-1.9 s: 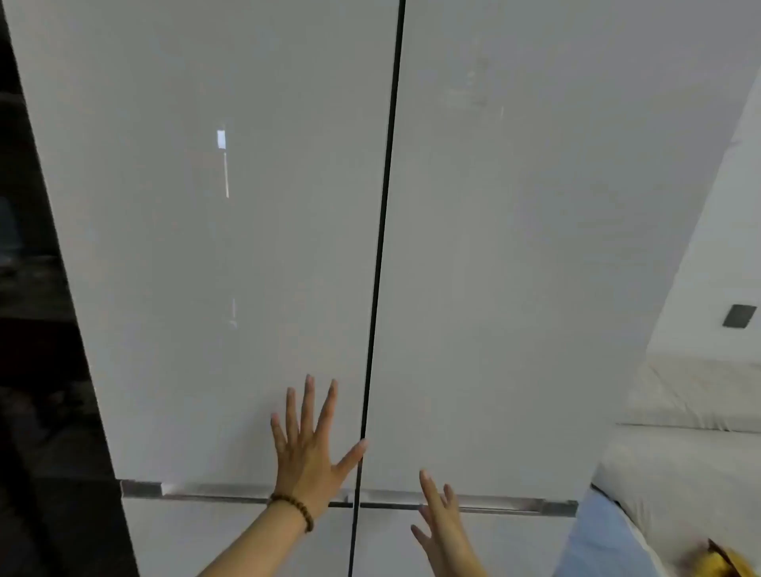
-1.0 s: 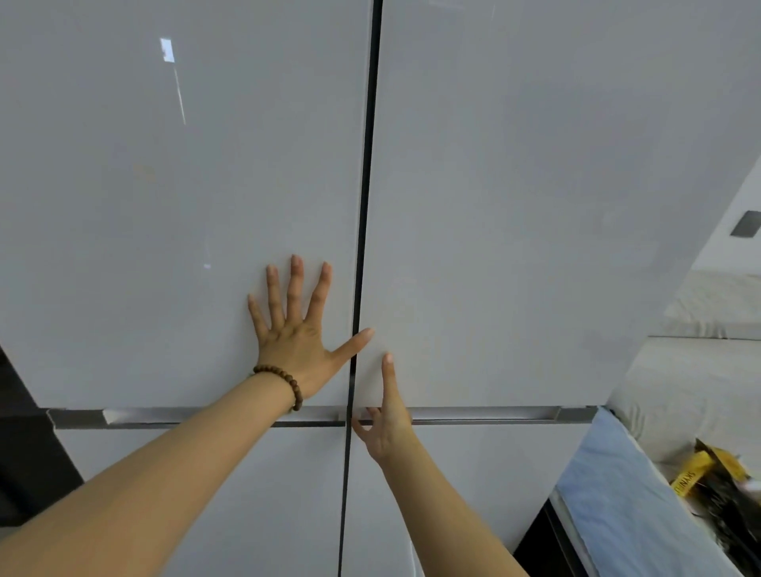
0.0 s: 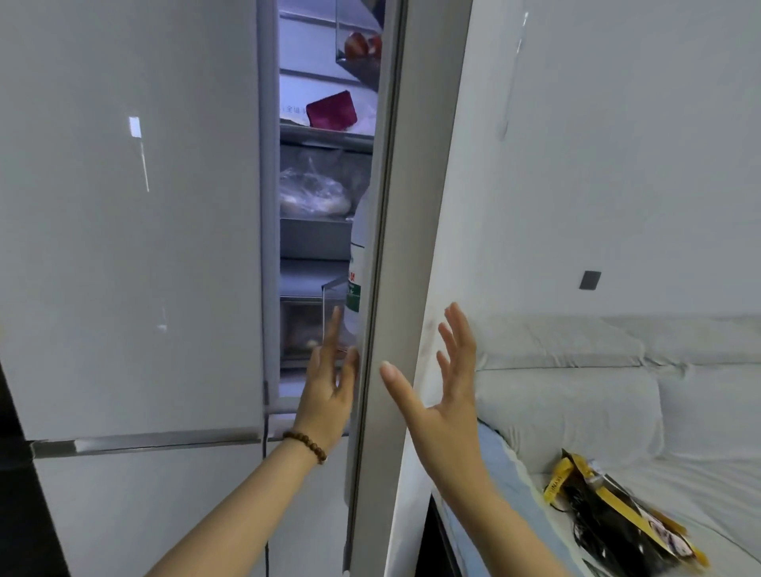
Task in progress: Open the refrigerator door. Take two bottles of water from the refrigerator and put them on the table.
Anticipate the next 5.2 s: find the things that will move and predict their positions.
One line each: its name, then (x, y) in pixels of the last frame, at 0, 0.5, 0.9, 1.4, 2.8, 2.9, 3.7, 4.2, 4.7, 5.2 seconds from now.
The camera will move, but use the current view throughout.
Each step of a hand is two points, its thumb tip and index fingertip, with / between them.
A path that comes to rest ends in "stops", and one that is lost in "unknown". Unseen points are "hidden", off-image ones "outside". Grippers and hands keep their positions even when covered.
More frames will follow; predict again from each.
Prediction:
white right upper refrigerator door: (416, 250) (533, 251) (594, 251) (607, 249) (455, 382) (455, 382) (455, 382) hidden hidden hidden
white left upper refrigerator door: (137, 226) (137, 226) (137, 226) (137, 226) (148, 316) (144, 318) (84, 308) outside outside outside
left hand: (355, 348)/(341, 308) (458, 345)/(448, 314) (566, 350)/(549, 327) (591, 359)/(583, 328) (215, 412)/(209, 380) (212, 412)/(207, 381) (127, 449)/(45, 404) outside outside outside
right hand: (379, 365)/(448, 302) (523, 389)/(635, 319) (576, 392)/(630, 327) (628, 380)/(669, 320) (235, 401)/(263, 399) (234, 402)/(263, 400) (182, 416)/(218, 382) outside outside outside

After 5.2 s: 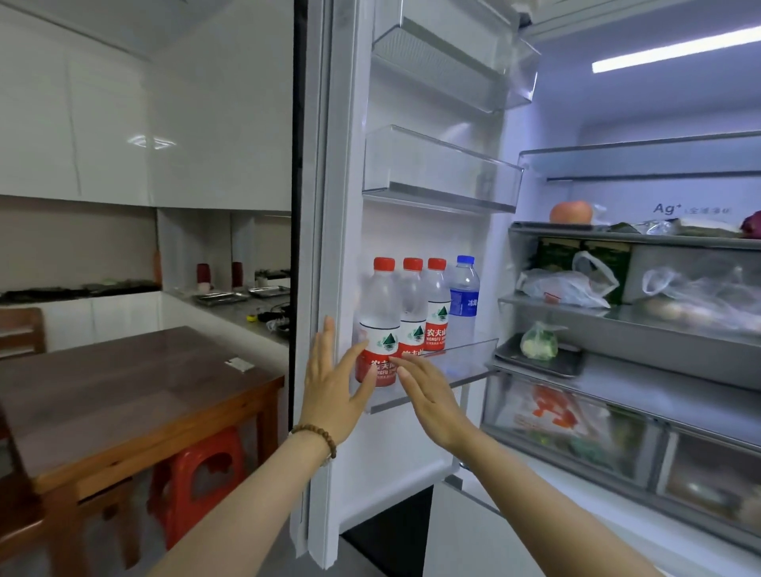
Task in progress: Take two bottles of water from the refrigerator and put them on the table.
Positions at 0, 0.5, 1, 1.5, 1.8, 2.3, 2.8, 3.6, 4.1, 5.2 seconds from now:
white left upper refrigerator door: (398, 256) (412, 238) stops
red-capped water bottle: (379, 330) (379, 330) (353, 321) (369, 286) (329, 247) (35, 305) (4, 334) (42, 383) (55, 397) (56, 402)
red-capped water bottle: (411, 319) (411, 319) (381, 322) (400, 283) (390, 247) (126, 309) (71, 334) (78, 378) (86, 394) (84, 395)
left hand: (378, 367)/(366, 333) (384, 277)/(357, 247) (368, 260)/(361, 260) (373, 226)/(365, 223) (304, 146)/(317, 161) (43, 204)/(66, 218) (14, 276)/(19, 276) (46, 350)/(48, 351) (59, 367)/(60, 365) (60, 345)/(58, 343)
right hand: (401, 368)/(389, 356) (414, 270)/(420, 257) (384, 261)/(381, 258) (411, 222)/(402, 219) (398, 154)/(382, 163) (108, 218)/(107, 219) (47, 285)/(55, 279) (68, 350)/(73, 347) (77, 370)/(80, 363) (101, 349)/(114, 343)

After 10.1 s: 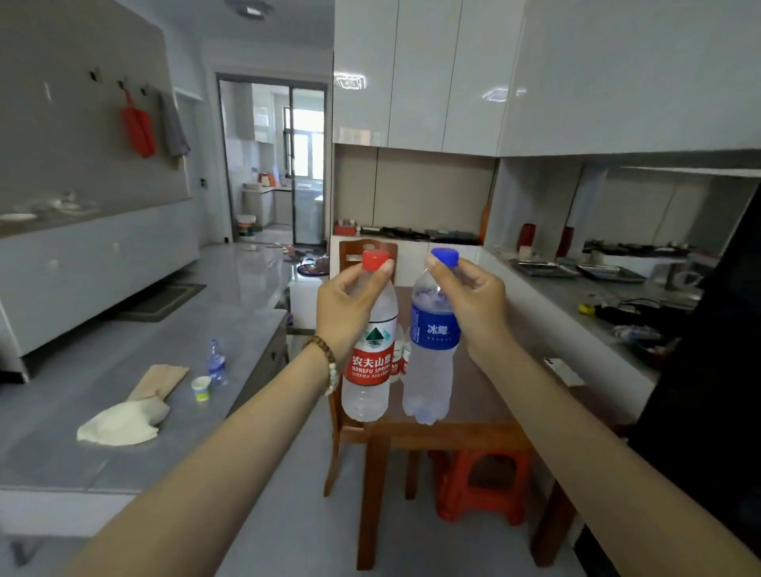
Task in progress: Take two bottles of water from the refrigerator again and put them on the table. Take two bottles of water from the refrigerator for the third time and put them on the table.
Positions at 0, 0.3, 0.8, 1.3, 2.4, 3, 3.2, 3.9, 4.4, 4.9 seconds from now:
red-capped water bottle: (370, 339) (385, 328) (386, 339) (392, 354) (394, 355) (392, 362) stops
blue-capped water bottle: (433, 339) (431, 326) (414, 344) (414, 354) stops
left hand: (393, 264)/(395, 273) (398, 280)/(398, 278) (395, 313)/(393, 311) (401, 331)/(398, 333) (401, 328)/(396, 325) (499, 371)/(507, 365) (604, 421)/(635, 406) unknown
right hand: (428, 258)/(432, 260) (425, 277)/(430, 276) (412, 316)/(421, 316) (409, 330)/(415, 328) (416, 331)/(423, 325) (532, 406)/(579, 400) (635, 514)/outside unknown

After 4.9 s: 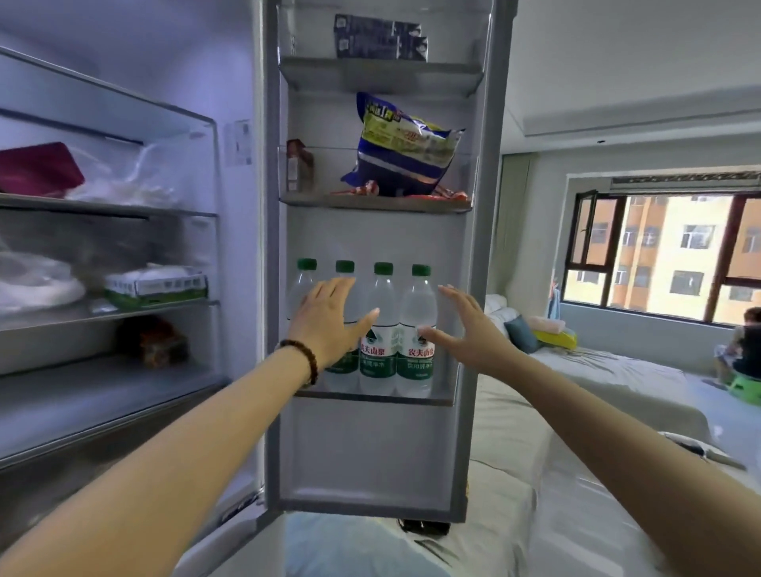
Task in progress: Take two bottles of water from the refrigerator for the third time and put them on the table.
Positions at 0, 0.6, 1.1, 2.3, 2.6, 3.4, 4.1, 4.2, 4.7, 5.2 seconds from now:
left hand: (377, 308)/(353, 274) (395, 273)/(388, 260) (398, 277)/(395, 270) unknown
right hand: (416, 328)/(438, 283) (415, 270)/(415, 262) (414, 270)/(408, 270) unknown

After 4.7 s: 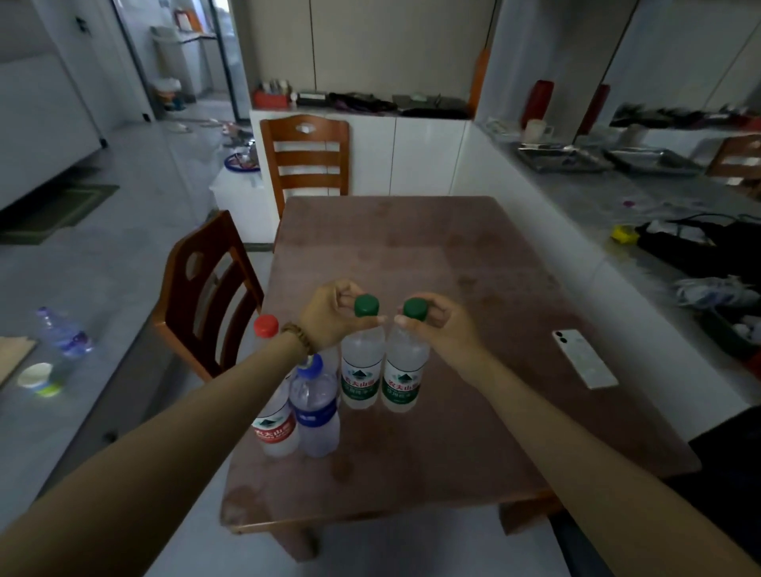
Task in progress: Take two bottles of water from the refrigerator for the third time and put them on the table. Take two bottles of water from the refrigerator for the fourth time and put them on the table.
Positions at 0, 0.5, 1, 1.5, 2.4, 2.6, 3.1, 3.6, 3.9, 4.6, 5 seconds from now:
green-capped water bottle: (405, 357) (401, 361) (397, 361) (395, 368) hidden hidden hidden hidden hidden hidden hidden
left hand: (379, 324)/(366, 306) (377, 339)/(365, 319) (371, 340)/(359, 320) (383, 298)/(381, 298) unknown
right hand: (398, 321)/(406, 305) (390, 333)/(398, 316) (388, 334)/(394, 317) (419, 315)/(426, 299) unknown

